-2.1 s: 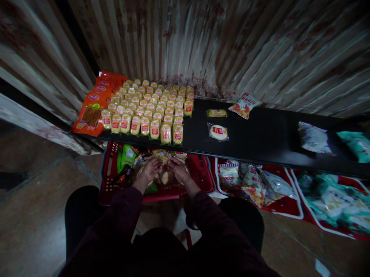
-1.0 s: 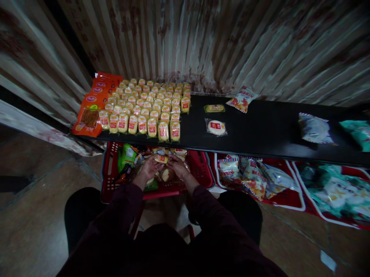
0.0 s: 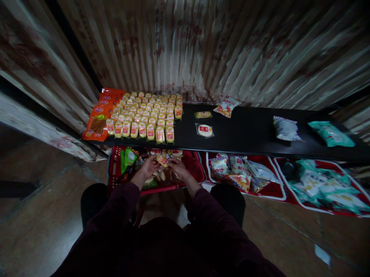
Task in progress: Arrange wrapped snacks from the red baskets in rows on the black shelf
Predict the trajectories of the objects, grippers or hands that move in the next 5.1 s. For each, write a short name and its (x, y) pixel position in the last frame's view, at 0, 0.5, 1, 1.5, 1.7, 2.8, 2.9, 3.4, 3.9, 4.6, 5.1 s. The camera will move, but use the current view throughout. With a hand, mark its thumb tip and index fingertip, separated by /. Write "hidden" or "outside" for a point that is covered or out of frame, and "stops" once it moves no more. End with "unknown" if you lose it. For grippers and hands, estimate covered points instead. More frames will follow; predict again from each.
yellow wrapped cake with red label: (162, 161) (164, 161) (167, 158) (176, 151) (178, 149) (175, 151) (175, 152) (175, 149) (183, 136) (187, 127) (185, 127)
left hand: (156, 156)/(158, 157) (162, 163)/(160, 160) (165, 160)/(161, 158) (172, 155)/(171, 152) (175, 154)/(175, 152) (176, 156)/(176, 151) (176, 155)/(176, 150) (175, 152)/(176, 148) (184, 141)/(183, 139) (183, 132)/(184, 129) (183, 135)/(184, 129)
right hand: (166, 162)/(167, 161) (166, 165)/(168, 162) (173, 163)/(173, 160) (180, 158)/(180, 152) (183, 158)/(182, 151) (181, 159)/(180, 151) (180, 159)/(180, 151) (180, 155)/(179, 148) (189, 145)/(186, 138) (189, 134)/(188, 129) (188, 132)/(187, 129)

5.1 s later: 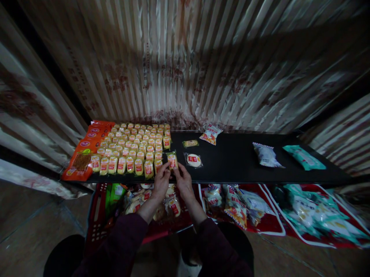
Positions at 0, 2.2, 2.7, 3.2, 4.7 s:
yellow wrapped cake with red label: (172, 162) (167, 144) (167, 143) (167, 144) (167, 148)
right hand: (175, 167)/(174, 162) (170, 151)/(169, 148) (168, 151)/(167, 148) (166, 151)/(165, 146) (174, 167)/(170, 161)

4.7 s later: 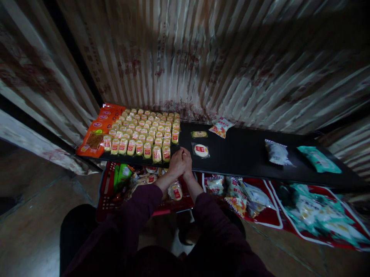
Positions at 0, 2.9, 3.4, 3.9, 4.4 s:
right hand: (181, 155)/(178, 149) (167, 178)/(165, 179) unknown

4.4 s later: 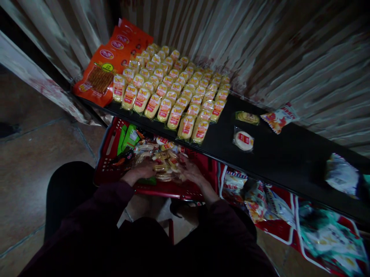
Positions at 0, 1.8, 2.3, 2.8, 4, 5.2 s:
yellow wrapped cake with red label: (172, 163) (170, 165) (173, 165) (178, 171) (186, 182) (195, 184)
left hand: (153, 172)/(159, 168) (166, 176)/(168, 167) (170, 174)/(171, 168) (173, 176)/(173, 169) (189, 187)/(186, 179) (190, 188)/(192, 173)
right hand: (177, 164)/(177, 155) (173, 169)/(172, 164) (174, 170)/(175, 162) (180, 179)/(179, 167) (193, 193)/(188, 179) (205, 196)/(203, 187)

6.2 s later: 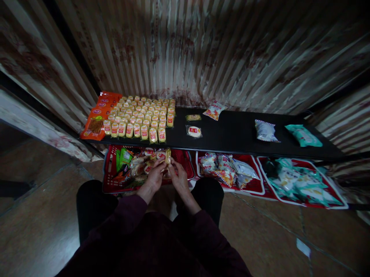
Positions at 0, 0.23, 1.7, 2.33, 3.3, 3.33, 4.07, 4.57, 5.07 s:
yellow wrapped cake with red label: (168, 158) (170, 159) (177, 136) (174, 128) (170, 123) (170, 123) (171, 125) stops
left hand: (167, 164)/(166, 158) (168, 166)/(167, 159) (172, 144)/(176, 137) (177, 134)/(178, 131) (186, 124)/(182, 122) (186, 124)/(182, 122) unknown
right hand: (170, 166)/(169, 161) (169, 166)/(170, 159) (178, 141)/(178, 137) (177, 133)/(176, 130) unknown

